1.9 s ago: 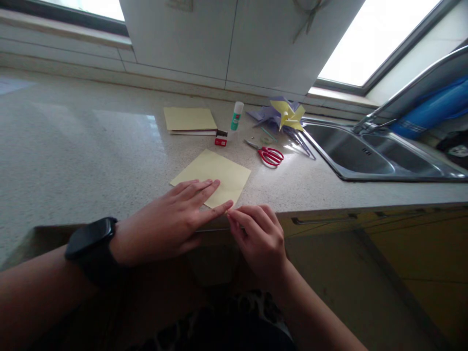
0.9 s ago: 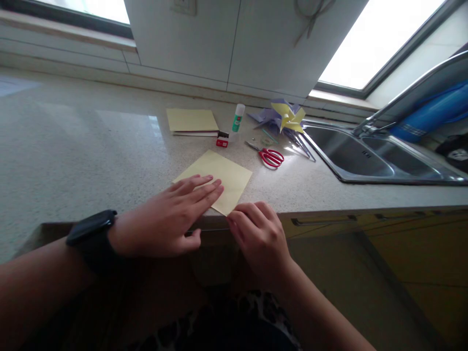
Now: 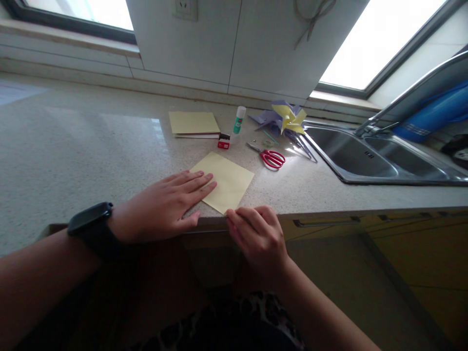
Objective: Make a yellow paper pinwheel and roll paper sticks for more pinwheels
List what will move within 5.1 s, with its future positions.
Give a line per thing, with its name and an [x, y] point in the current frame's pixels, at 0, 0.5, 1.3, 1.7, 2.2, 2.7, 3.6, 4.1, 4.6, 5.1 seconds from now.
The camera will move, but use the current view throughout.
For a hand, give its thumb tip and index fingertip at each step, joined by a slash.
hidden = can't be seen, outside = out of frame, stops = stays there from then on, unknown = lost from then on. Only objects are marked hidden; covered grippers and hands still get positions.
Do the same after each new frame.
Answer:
right hand: [232, 222]/[227, 213] [232, 222]/[227, 208] [230, 222]/[227, 199] [229, 222]/[227, 198] [225, 232]/[221, 205] [225, 230]/[218, 210] [223, 230]/[217, 208] [226, 228]/[219, 216] [226, 228]/[219, 202] [223, 226]/[219, 192]

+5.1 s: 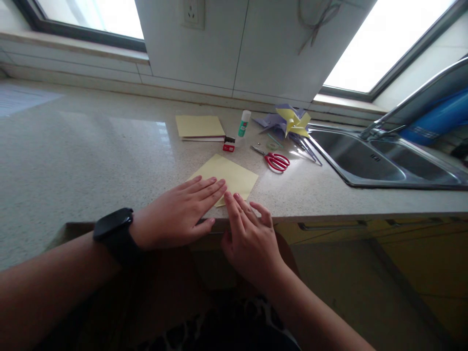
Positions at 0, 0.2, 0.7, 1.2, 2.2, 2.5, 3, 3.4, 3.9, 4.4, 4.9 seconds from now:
left hand: [215, 221]/[229, 193] [215, 221]/[230, 194] [222, 227]/[230, 203] [220, 221]/[228, 200] [219, 205]/[219, 205] [221, 206]/[220, 205] [226, 213]/[228, 201] [226, 218]/[229, 194] [230, 227]/[234, 201] [232, 222]/[234, 200] [227, 222]/[233, 196]
right hand: [229, 228]/[225, 194] [228, 228]/[223, 191] [230, 225]/[230, 186] [237, 225]/[228, 199] [240, 215]/[232, 204] [240, 208]/[235, 207] [242, 209]/[232, 200] [239, 212]/[233, 194] [239, 211]/[232, 194] [246, 214]/[238, 194] [236, 220]/[234, 196]

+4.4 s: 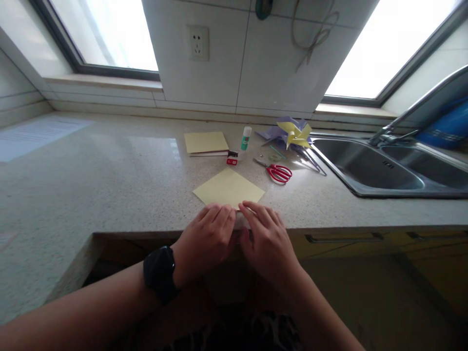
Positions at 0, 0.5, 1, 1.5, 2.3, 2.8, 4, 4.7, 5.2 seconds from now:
left hand: [234, 233]/[236, 211] [230, 233]/[235, 208] [230, 236]/[236, 216] [226, 234]/[236, 211] [225, 234]/[234, 209] [227, 228]/[233, 213] [224, 214]/[227, 214] [218, 223]/[226, 227] [222, 223]/[226, 224]
right hand: [247, 226]/[239, 206] [238, 231]/[236, 208] [242, 234]/[237, 216] [239, 232]/[237, 209] [235, 235]/[235, 209] [237, 233]/[232, 211] [239, 212]/[234, 211] [244, 228]/[235, 223] [244, 231]/[234, 216]

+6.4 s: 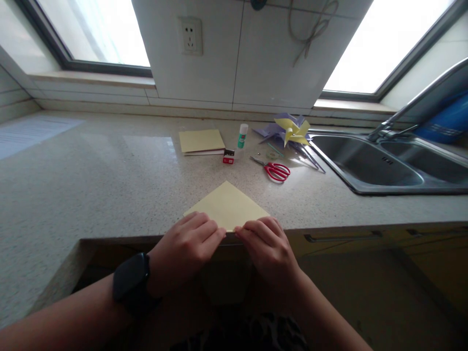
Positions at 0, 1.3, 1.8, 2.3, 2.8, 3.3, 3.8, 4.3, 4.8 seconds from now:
right hand: [242, 237]/[236, 233] [243, 236]/[238, 234] [244, 235]/[240, 236] [243, 235]/[241, 235] [243, 234]/[242, 234] [243, 235]/[242, 238] [244, 234]/[242, 235] [248, 235]/[244, 231] [295, 224]/[294, 221]

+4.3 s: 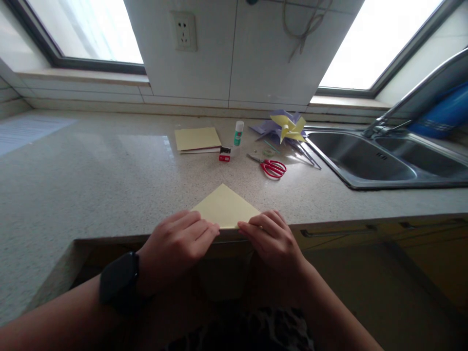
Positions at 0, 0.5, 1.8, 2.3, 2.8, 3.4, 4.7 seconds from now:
left hand: [214, 233]/[217, 231] [211, 231]/[216, 232] [213, 232]/[217, 230] [210, 234]/[220, 220] [215, 234]/[222, 216] [220, 247]/[227, 219] [218, 231]/[223, 218]
right hand: [245, 232]/[240, 228] [291, 219]/[289, 217] [240, 231]/[236, 229] [239, 230]/[235, 218] [241, 233]/[233, 217] [240, 233]/[232, 212] [236, 231]/[231, 217]

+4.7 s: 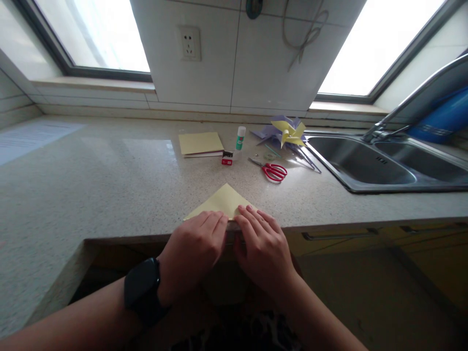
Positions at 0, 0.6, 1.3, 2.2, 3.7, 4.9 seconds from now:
left hand: [222, 232]/[226, 220] [217, 226]/[222, 224] [219, 228]/[223, 224] [221, 234]/[228, 216] [222, 232]/[230, 211] [221, 227]/[228, 218]

